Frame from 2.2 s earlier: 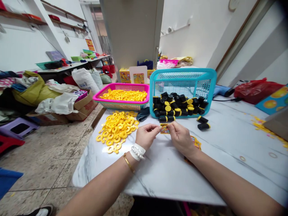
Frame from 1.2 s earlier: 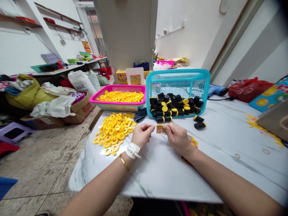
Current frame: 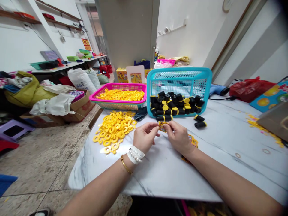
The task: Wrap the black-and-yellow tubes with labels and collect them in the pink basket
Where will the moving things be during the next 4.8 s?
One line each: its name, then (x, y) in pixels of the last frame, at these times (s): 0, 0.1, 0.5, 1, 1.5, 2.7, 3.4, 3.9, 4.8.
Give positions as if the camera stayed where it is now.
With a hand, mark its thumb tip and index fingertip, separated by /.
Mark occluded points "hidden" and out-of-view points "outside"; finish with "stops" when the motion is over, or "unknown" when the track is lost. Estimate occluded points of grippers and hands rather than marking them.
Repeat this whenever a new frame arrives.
yellow printed label sleeve: (162, 127) (161, 128) (163, 128) (163, 129) (163, 127) (161, 131) (156, 127) (157, 129) (156, 130)
black tube with yellow cap: (200, 125) (200, 125) (200, 125) (200, 125) (200, 125) (184, 118) (163, 127) (164, 129) (157, 131)
left hand: (161, 126)/(159, 125) (161, 126)/(159, 126) (155, 122)/(156, 125) (158, 124)/(158, 128) (162, 127)/(159, 130) (163, 130)/(159, 132) (155, 126)/(156, 126) (155, 125)/(156, 128) (165, 132)/(164, 129)
right hand: (165, 125)/(166, 130) (165, 124)/(166, 131) (167, 124)/(168, 131) (167, 124)/(167, 132) (167, 123)/(166, 130) (176, 120)/(180, 116) (165, 128)/(166, 123) (164, 134)/(168, 129) (161, 136)/(159, 129)

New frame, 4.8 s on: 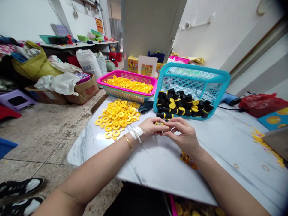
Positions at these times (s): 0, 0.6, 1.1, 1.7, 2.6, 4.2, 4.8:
yellow printed label sleeve: (160, 125) (161, 123) (161, 124) (161, 126) (206, 210) hidden hidden
black tube with yellow cap: (162, 125) (163, 123) (161, 124) (162, 127) (206, 212) hidden hidden
yellow printed label sleeve: hidden hidden hidden hidden (191, 161) (189, 153) (193, 144)
black tube with yellow cap: hidden hidden hidden hidden (170, 125) (163, 127) (163, 127)
left hand: (171, 128)/(168, 126) (170, 126)/(167, 125) (167, 128)/(166, 124) (167, 121)/(163, 125) (177, 131)/(173, 137) (162, 122)/(160, 123) (205, 163)/(186, 151)
right hand: (164, 132)/(164, 125) (166, 130)/(166, 125) (165, 129)/(165, 125) (165, 132)/(167, 123) outside/(210, 211) (191, 156)/(188, 151) (197, 149)/(192, 147)

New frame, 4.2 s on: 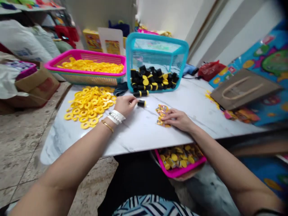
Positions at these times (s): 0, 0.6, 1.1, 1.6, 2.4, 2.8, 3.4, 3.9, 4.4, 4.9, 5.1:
yellow printed label sleeve: (163, 120) (164, 111) (160, 113) (145, 99) (135, 96) (135, 97) (130, 99) (127, 99) (130, 98) (131, 99) (132, 97)
black tube with yellow cap: (141, 104) (141, 104) (141, 104) (141, 104) (141, 104) (141, 104) (141, 104) (139, 93) (137, 95) stops
left hand: (138, 101)/(137, 103) (172, 121)/(160, 118) (163, 118)/(155, 114) (148, 98)/(142, 106) (133, 96)/(133, 98) (133, 98)/(132, 98) (129, 95)/(128, 99) (127, 97)/(125, 100) (128, 96)/(130, 96) (130, 94)/(132, 99) (129, 92)/(129, 97)
right hand: (165, 121)/(163, 119) (167, 114)/(164, 114) (164, 116)/(163, 113) (148, 96)/(146, 103) (137, 93)/(138, 101) (137, 94)/(138, 102) (139, 97)/(138, 97) (140, 96)/(136, 90) (138, 97)/(135, 93) (137, 101)/(134, 97) (137, 99)/(137, 94)

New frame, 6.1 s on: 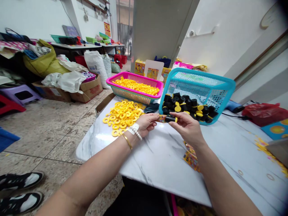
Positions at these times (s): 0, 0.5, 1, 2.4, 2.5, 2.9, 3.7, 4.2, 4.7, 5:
yellow printed label sleeve: (161, 119) (162, 120) (166, 120) (162, 120) (163, 121) (163, 121) (162, 123) (158, 124) (165, 125) (165, 125)
black tube with yellow cap: (171, 119) (170, 122) (172, 122) (170, 121) (172, 123) (173, 123) (171, 125) (165, 125) (173, 127) (170, 126)
left hand: (162, 116)/(161, 117) (161, 117)/(161, 118) (165, 114)/(161, 115) (167, 121)/(163, 120) (169, 122)/(165, 120) (166, 117)/(160, 121) (165, 119)/(159, 122) (160, 114)/(158, 128) (166, 119)/(163, 125) (165, 116)/(162, 126)
right hand: (170, 122)/(170, 113) (169, 124)/(167, 115) (169, 125)/(169, 118) (164, 124)/(166, 122) (165, 122)/(165, 124) (167, 126)/(167, 118) (164, 125)/(163, 123) (162, 128)/(161, 119) (169, 128)/(168, 125) (170, 128)/(168, 125)

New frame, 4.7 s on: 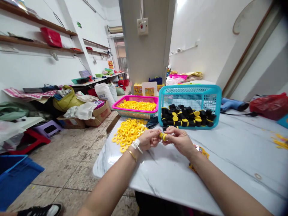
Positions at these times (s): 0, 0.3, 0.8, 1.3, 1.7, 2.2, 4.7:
yellow printed label sleeve: (162, 136) (162, 136) (161, 138) (161, 136) (161, 139) outside hidden
black tube with yellow cap: (163, 137) (162, 136) (162, 139) (162, 136) (161, 139) outside hidden
pink basket of labeled tubes: (205, 213) (205, 213) (205, 213) (205, 213) (205, 213) (205, 213) outside
left hand: (161, 131)/(162, 137) (161, 128)/(161, 137) (161, 128)/(162, 139) (160, 128)/(161, 140) (160, 130)/(161, 140) outside unknown
right hand: (165, 138)/(166, 135) (166, 138)/(165, 136) (164, 137)/(164, 136) (164, 136)/(163, 135) (162, 138)/(161, 136) outside outside

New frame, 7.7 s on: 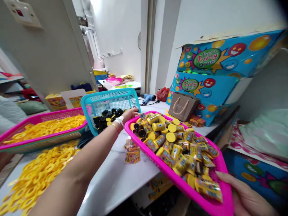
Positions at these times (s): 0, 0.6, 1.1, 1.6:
pink basket of labeled tubes: (176, 153) (169, 124) (167, 123) (165, 126)
left hand: (140, 109)/(141, 117) (157, 106)/(157, 106) (138, 130)/(138, 129) (94, 139)/(94, 141)
right hand: (214, 174)/(209, 167) (182, 135)/(182, 135) (182, 135)/(179, 136) (167, 156)/(167, 153)

